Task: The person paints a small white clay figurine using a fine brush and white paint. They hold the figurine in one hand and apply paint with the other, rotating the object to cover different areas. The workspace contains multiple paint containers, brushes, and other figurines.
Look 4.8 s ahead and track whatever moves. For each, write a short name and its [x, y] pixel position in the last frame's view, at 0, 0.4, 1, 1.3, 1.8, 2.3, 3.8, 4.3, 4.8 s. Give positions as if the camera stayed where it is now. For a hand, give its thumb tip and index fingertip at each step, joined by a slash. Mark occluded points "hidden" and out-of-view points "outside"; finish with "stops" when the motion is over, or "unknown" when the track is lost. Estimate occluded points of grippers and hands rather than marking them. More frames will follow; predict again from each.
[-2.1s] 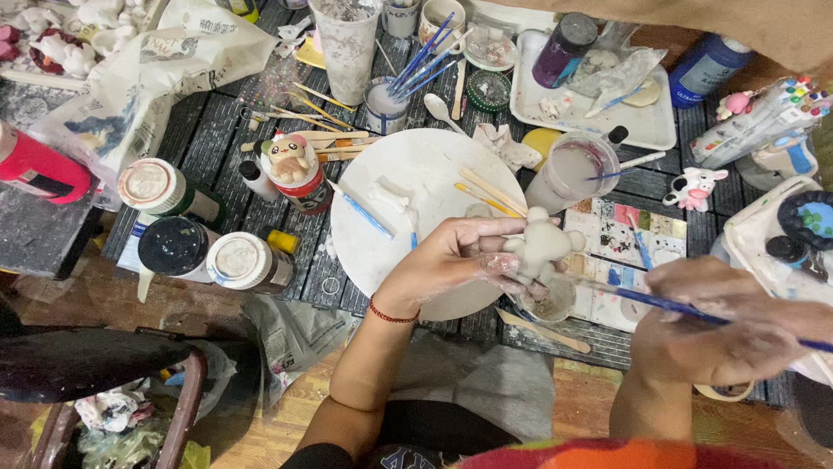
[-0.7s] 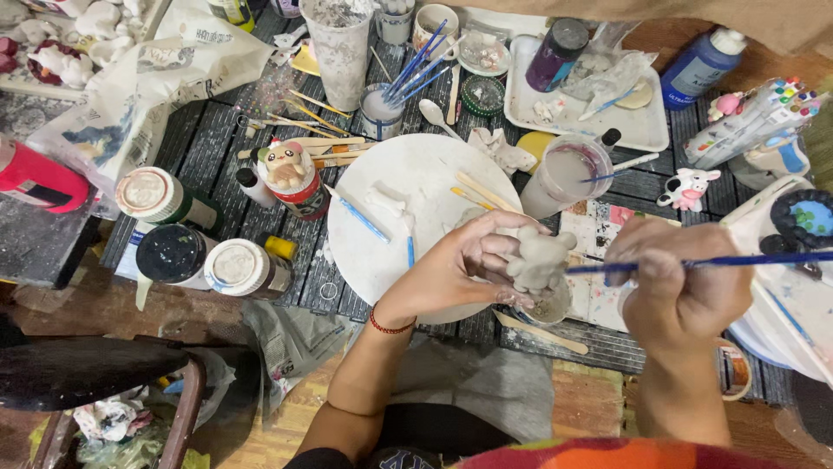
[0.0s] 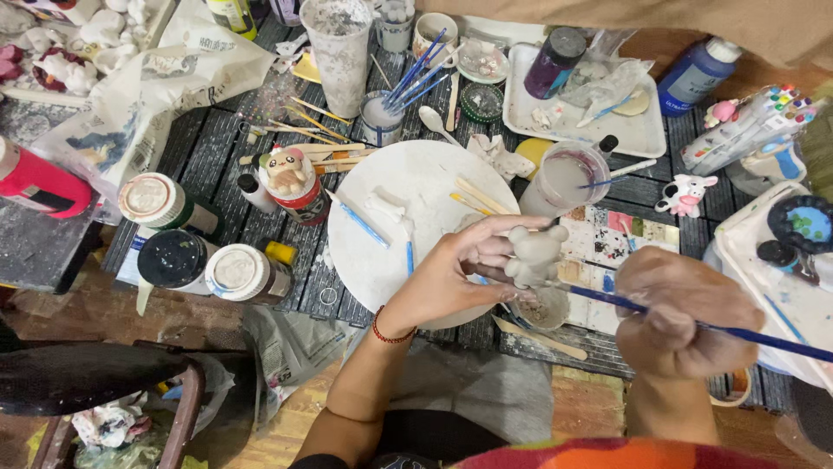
small white clay bear figurine: [534, 254] [529, 259] [517, 249] [517, 252] [514, 254] [520, 254] [518, 244] [520, 245] [533, 259]
long dark blue paintbrush: [696, 324] [636, 253] [565, 232] [579, 258] [547, 245] [584, 277] [560, 343] [546, 332] [548, 352]
left hand: [518, 298]/[540, 224] [516, 302]/[528, 236] [517, 285]/[520, 223] [516, 285]/[521, 225] [515, 288]/[522, 227] [514, 295]/[529, 234] [515, 284]/[517, 215] [514, 286]/[520, 224] [526, 299]/[545, 234]
right hand: [672, 312]/[664, 293] [579, 234]/[589, 248] [523, 234]/[548, 235] [527, 241]/[546, 234] [513, 242]/[527, 234] [529, 255]/[554, 266] [563, 355]/[574, 352] [553, 350]/[559, 338] [551, 375]/[559, 370]

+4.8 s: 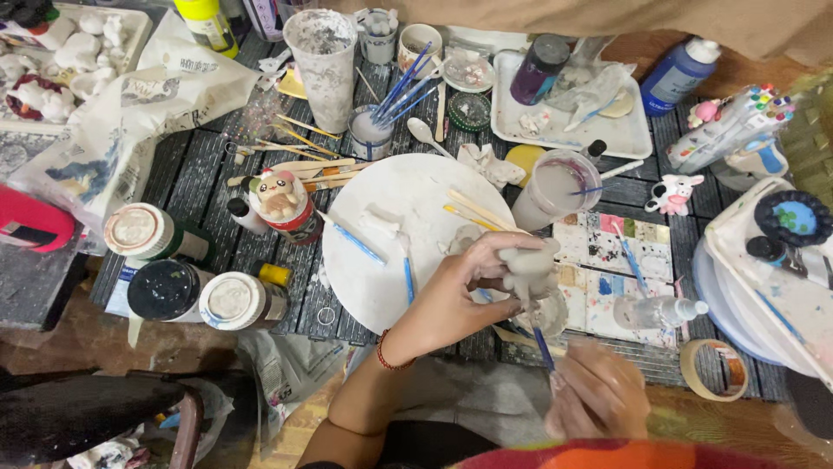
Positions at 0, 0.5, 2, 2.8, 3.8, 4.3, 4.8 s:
small white clay bear figurine: [528, 270] [545, 283] [533, 259] [537, 260] [537, 256] [539, 260] [546, 264]
long dark blue paintbrush: [549, 361] [604, 392] [587, 381] [564, 367] [559, 365] [581, 368] [574, 378]
left hand: [524, 310]/[539, 245] [538, 320]/[551, 259] [541, 297]/[529, 240] [549, 295]/[534, 241] [550, 291]/[531, 238] [540, 296]/[535, 244] [543, 300]/[548, 237]
right hand: [553, 384]/[561, 379] [617, 397]/[620, 397] [615, 351]/[618, 340] [559, 388]/[570, 383] [557, 390]/[569, 375] [575, 398]/[587, 395] [574, 382]/[573, 373]

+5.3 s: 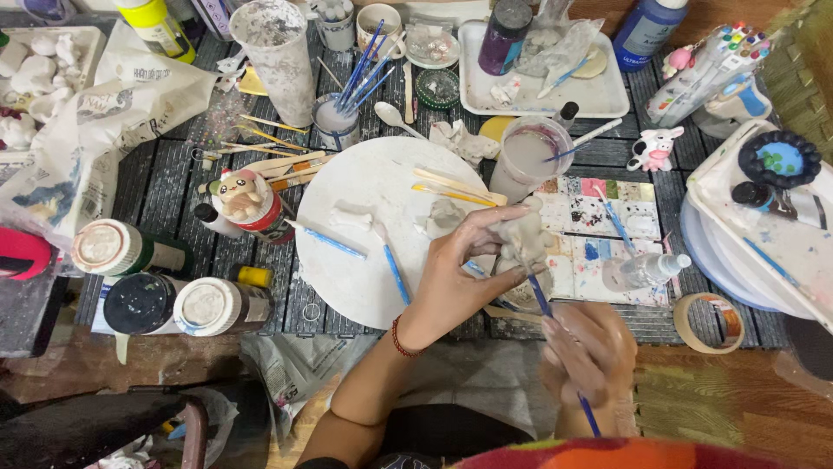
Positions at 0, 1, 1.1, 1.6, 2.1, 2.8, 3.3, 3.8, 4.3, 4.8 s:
small white clay bear figurine: [523, 240] [539, 274] [544, 277] [552, 281] [549, 287] [549, 273] [555, 283] [553, 270] [558, 278] [557, 281]
long dark blue paintbrush: [556, 332] [682, 329] [689, 330] [708, 344] [720, 347] [636, 378] [711, 380] [608, 386] [698, 366] [708, 386]
left hand: [525, 272]/[521, 209] [532, 315]/[537, 243] [536, 319]/[544, 248] [542, 327]/[558, 255] [538, 330]/[552, 260] [543, 308]/[550, 248] [540, 327]/[556, 257] [549, 306]/[558, 243] [543, 320]/[559, 249] [544, 322]/[562, 253]
right hand: [551, 330]/[561, 333] [703, 327]/[687, 326] [682, 321]/[703, 326] [756, 351]/[716, 337] [769, 364]/[721, 343] [666, 414]/[661, 384] [730, 383]/[712, 356] [613, 400]/[618, 380] [709, 389]/[699, 356] [689, 374]/[703, 367]

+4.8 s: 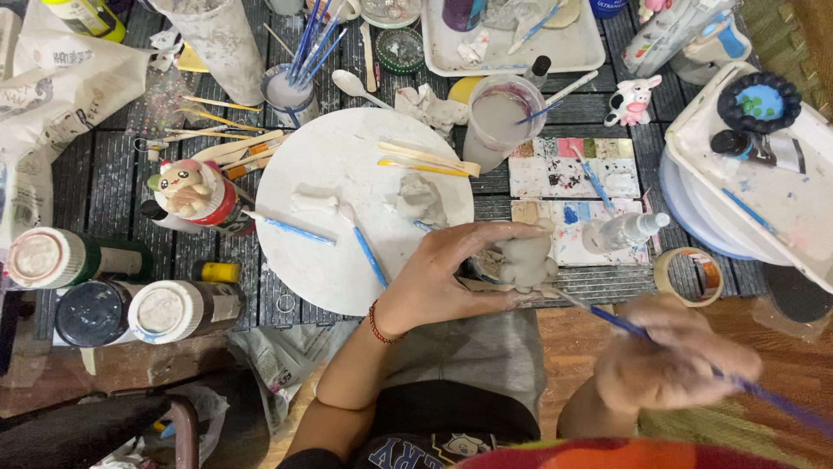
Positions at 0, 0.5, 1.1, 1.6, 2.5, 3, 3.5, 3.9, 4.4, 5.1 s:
small white clay bear figurine: [527, 259] [525, 254] [535, 271] [505, 245] [502, 251] [486, 254] [494, 256] [487, 270] [497, 272] [507, 269]
long dark blue paintbrush: [683, 352] [612, 372] [699, 278] [698, 262] [641, 281] [624, 273] [621, 272] [643, 312] [585, 338] [625, 347]
left hand: [517, 302]/[530, 230] [516, 301]/[527, 225] [532, 318]/[540, 238] [505, 293]/[517, 207] [476, 290]/[514, 215] [470, 294]/[498, 213] [477, 297]/[505, 214] [496, 328]/[480, 228] [510, 333]/[493, 237] [515, 326]/[498, 236]
right hand: [664, 341]/[679, 332] [648, 401]/[647, 382] [750, 277]/[705, 265] [753, 262]/[713, 250] [645, 279]/[678, 258] [656, 282]/[635, 270] [637, 279]/[627, 264] [649, 338]/[639, 312] [607, 371]/[626, 362] [644, 380]/[661, 356]

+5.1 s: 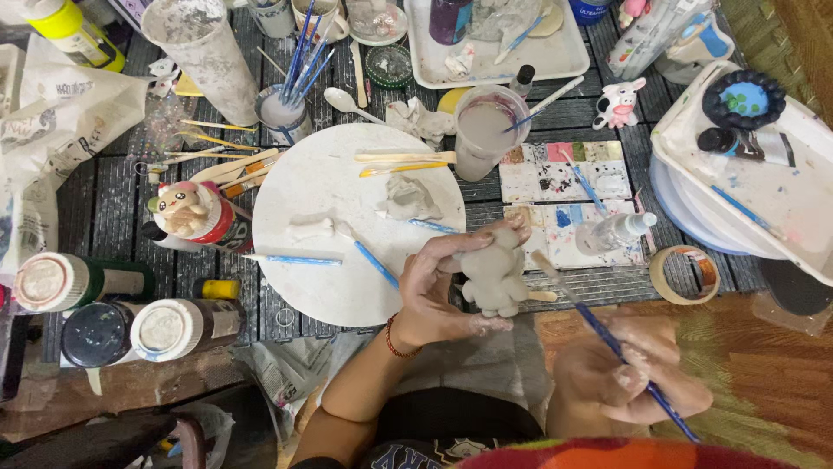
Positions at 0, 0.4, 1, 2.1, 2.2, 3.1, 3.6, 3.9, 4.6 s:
small white clay bear figurine: [495, 274] [493, 267] [455, 232] [481, 219] [503, 231] [563, 283] [563, 271] [555, 257] [559, 253]
long dark blue paintbrush: [616, 348] [626, 330] [660, 305] [662, 261] [665, 271] [741, 359] [738, 361] [667, 389] [594, 366]
left hand: [505, 330]/[484, 242] [505, 324]/[483, 229] [466, 259]/[455, 195] [495, 256]/[477, 191] [511, 266]/[496, 202] [561, 330]/[568, 253] [565, 320]/[567, 241] [566, 296]/[549, 226] [566, 288]/[553, 224]
right hand: [634, 380]/[652, 356] [634, 352]/[645, 339] [644, 287]/[655, 282] [682, 261]/[662, 255] [694, 274]/[663, 273] [759, 369]/[740, 348] [753, 368]/[740, 350] [645, 409]/[642, 404] [602, 364]/[604, 365]

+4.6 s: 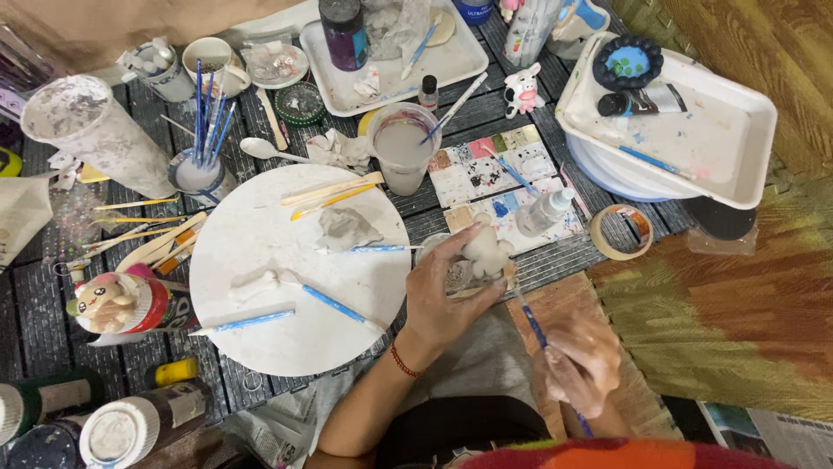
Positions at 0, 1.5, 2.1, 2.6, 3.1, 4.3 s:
small white clay bear figurine: [487, 251] [503, 258] [505, 262] [510, 268] [509, 268] [489, 250]
long dark blue paintbrush: [547, 349] [647, 310] [652, 316] [651, 323] [664, 314] [587, 293]
left hand: [503, 282]/[473, 227] [515, 290]/[495, 234] [511, 303]/[503, 240] [514, 307]/[511, 243] [516, 306]/[508, 242] [451, 253]/[504, 218]
right hand: [553, 345]/[555, 345] [647, 311]/[635, 293] [657, 315]/[635, 299] [654, 328]/[631, 310] [672, 315]/[650, 305] [583, 290]/[589, 278]

